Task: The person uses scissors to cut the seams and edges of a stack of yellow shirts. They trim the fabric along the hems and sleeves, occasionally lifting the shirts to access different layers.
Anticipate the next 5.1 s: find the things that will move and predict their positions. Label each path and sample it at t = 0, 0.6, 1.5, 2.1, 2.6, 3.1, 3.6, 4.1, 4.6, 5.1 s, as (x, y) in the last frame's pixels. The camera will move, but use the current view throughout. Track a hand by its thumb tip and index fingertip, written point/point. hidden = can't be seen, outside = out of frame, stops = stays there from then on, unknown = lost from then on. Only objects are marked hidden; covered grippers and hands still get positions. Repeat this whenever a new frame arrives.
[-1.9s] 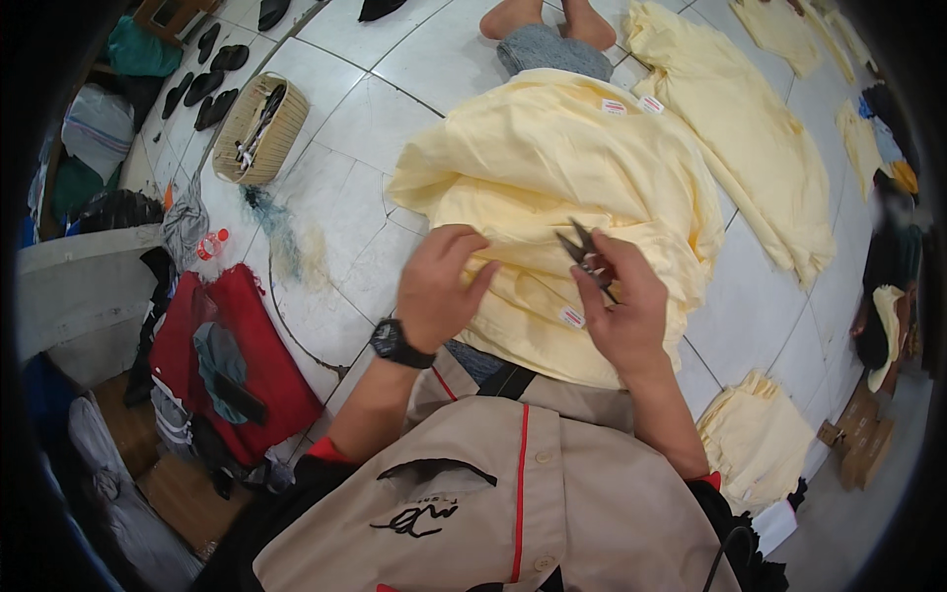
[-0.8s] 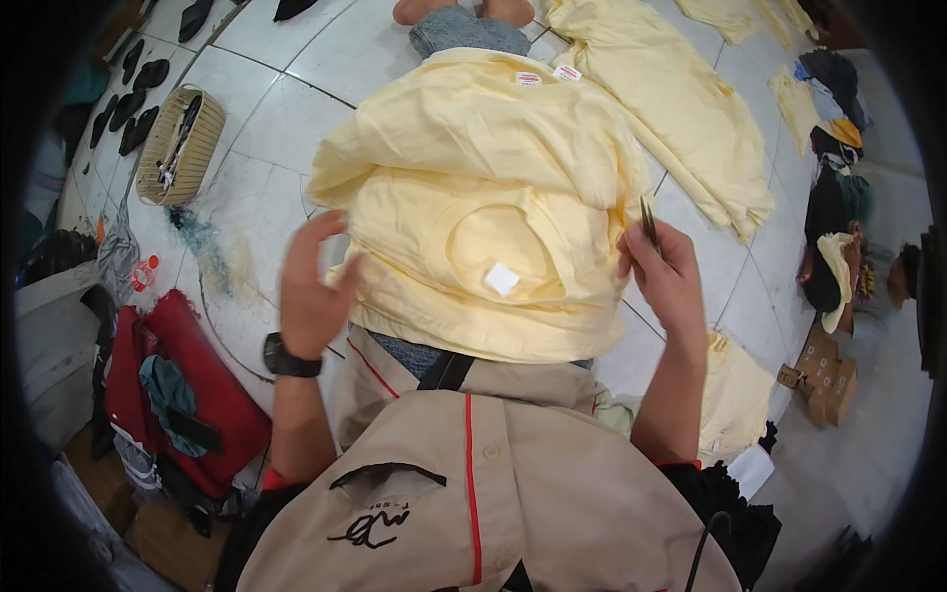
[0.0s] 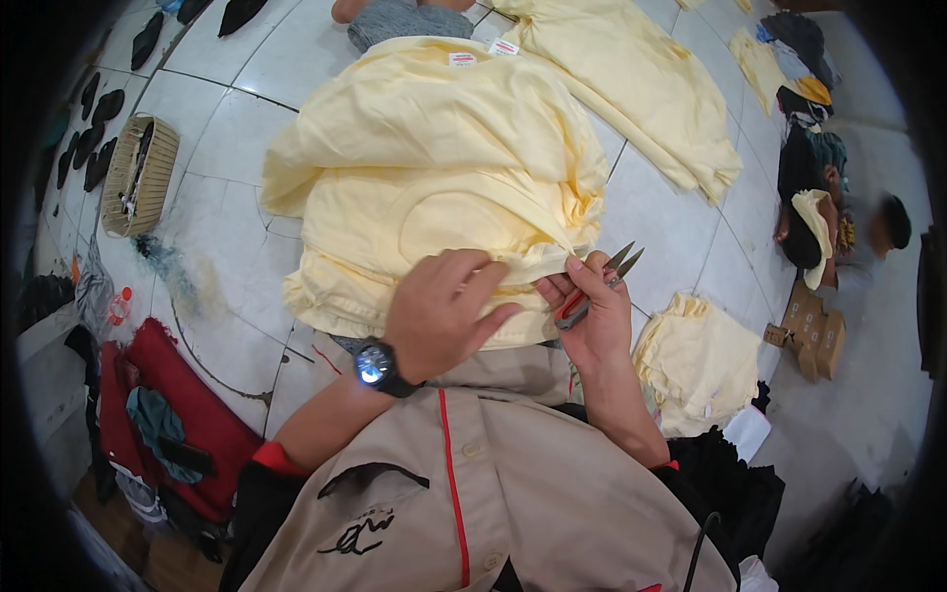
metal thread snips: (599, 281) (605, 277) (538, 304) (562, 283) (498, 331) (492, 284) (416, 314) (422, 296) (399, 284) (415, 276)
pale yellow shirt: (451, 229) (460, 238) (458, 239) (454, 240) (450, 239) (419, 220) (421, 233) (417, 234) (419, 236) (431, 231)
left hand: (505, 302)/(502, 266) (485, 284)/(490, 286) (489, 318)/(493, 315) (221, 312)/(210, 309) (395, 247)/(365, 257) (327, 238)/(346, 216) (380, 288)/(377, 242) (383, 296)/(375, 290) (378, 292)/(375, 287) (246, 294)/(229, 271)
right hand: (570, 259)/(592, 283) (567, 265)/(581, 280) (546, 324)/(547, 277) (538, 299)/(553, 248) (512, 323)/(512, 317) (446, 290)/(447, 261) (429, 300)/(407, 277) (436, 309)/(423, 272) (428, 307)/(414, 276) (400, 280)/(404, 256)

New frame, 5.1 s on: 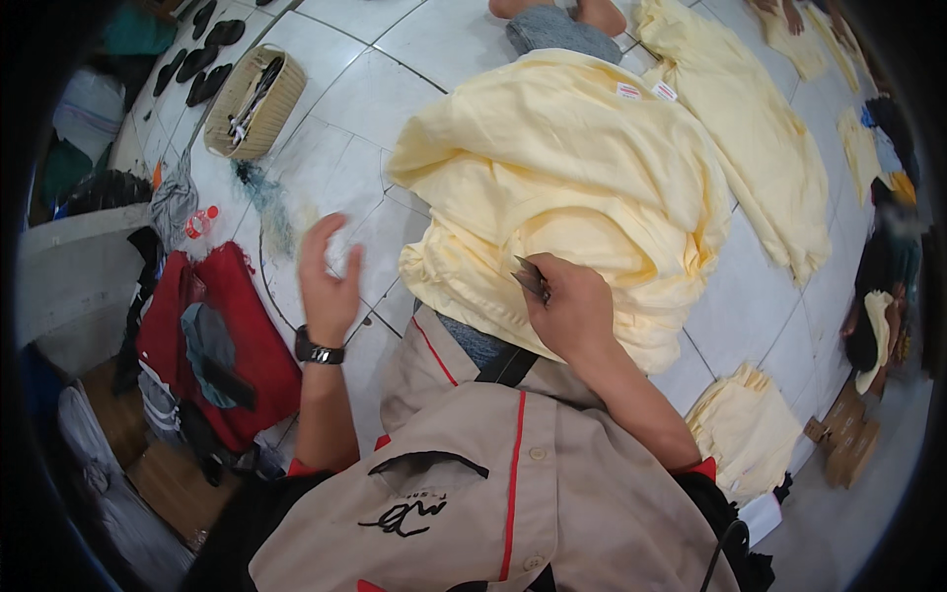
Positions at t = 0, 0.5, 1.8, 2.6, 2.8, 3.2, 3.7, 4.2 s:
metal thread snips: (534, 281) (560, 285) (681, 315) (736, 292) (673, 320) (686, 263) (672, 272) (649, 253)
pale yellow shirt: (565, 244) (563, 245) (571, 242) (604, 175) (603, 163) stops
pale yellow shirt: hidden hidden hidden (593, 253) (593, 253) (621, 232) stops
left hand: (355, 249)/(344, 222) (500, 258)/(510, 249) (466, 276)/(483, 243) (501, 199)/(524, 151) (508, 287)/(529, 262) (617, 271)/(628, 249) (637, 246)/(641, 240) (634, 250)/(635, 245)
right hand: (520, 281)/(529, 260) (533, 281)/(535, 269) (667, 318)/(675, 291) (708, 273)/(717, 252) (657, 318)/(664, 300) (675, 261)/(687, 241) (659, 275)/(680, 255) (653, 285)/(665, 254)

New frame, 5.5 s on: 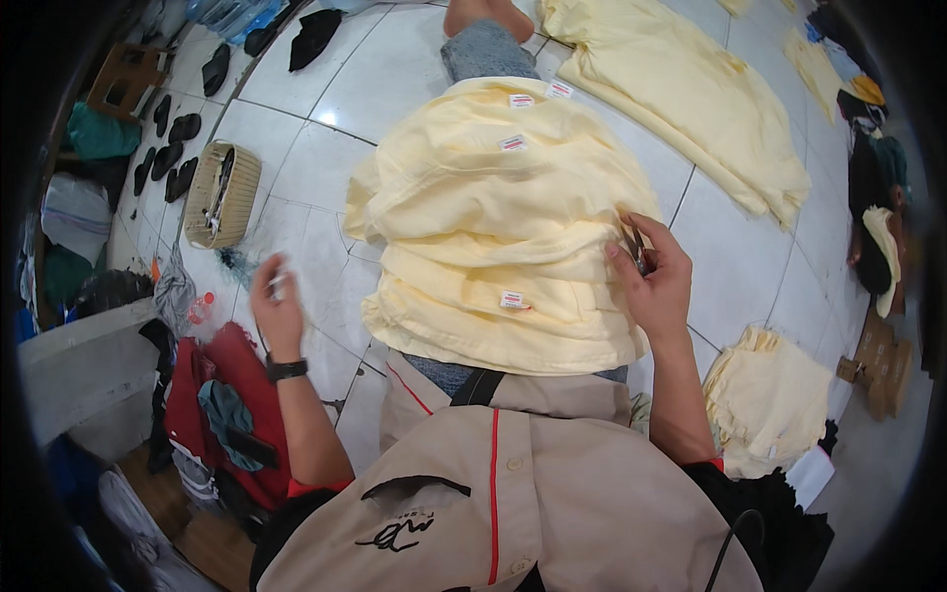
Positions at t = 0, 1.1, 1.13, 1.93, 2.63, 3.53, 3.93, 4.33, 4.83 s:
metal thread snips: (638, 246) (560, 252) (542, 252) (651, 245) (635, 311) (646, 313) (674, 296) (586, 325) (556, 322)
pale yellow shirt: (503, 255) (497, 245) (496, 244) (502, 249) (526, 270) (527, 252) (526, 253) (523, 265) (516, 262)
left hand: (288, 276)/(282, 262) (450, 240)/(448, 235) (449, 241)/(447, 236) (306, 296)/(295, 283) (480, 315)/(480, 316) (562, 296)/(567, 283) (547, 305)/(549, 301) (547, 324)/(547, 323) (502, 328)/(501, 324)
right hand: (610, 249)/(625, 221) (555, 262)/(562, 228) (540, 264)/(545, 233) (611, 268)/(608, 245) (605, 302)/(626, 311) (623, 292)/(641, 308) (639, 286)/(649, 294) (596, 349)/(596, 310) (571, 345)/(568, 305)

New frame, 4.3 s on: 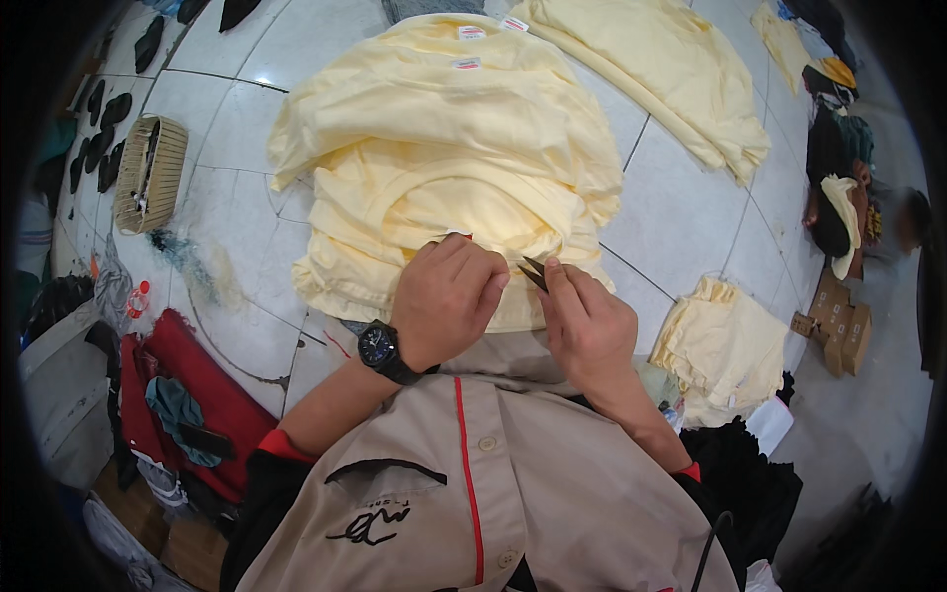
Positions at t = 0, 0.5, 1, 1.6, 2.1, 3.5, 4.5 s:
metal thread snips: (539, 275) (506, 273) (484, 262) (494, 258) (479, 251) (430, 241) (434, 269)
pale yellow shirt: (466, 212) (458, 208) (455, 210) (456, 206) (452, 203) (434, 189) (435, 214)
left hand: (496, 276)/(496, 274) (446, 282)/(445, 279) (410, 292)/(409, 289) (450, 268)/(448, 256) (448, 275)/(450, 265) (328, 208)/(357, 187) (400, 272)/(396, 266)
right hand: (551, 301)/(550, 258) (523, 298)/(519, 253) (510, 294)/(498, 251) (517, 282)/(509, 244) (507, 282)/(494, 242) (420, 252)/(414, 223) (458, 287)/(440, 251)

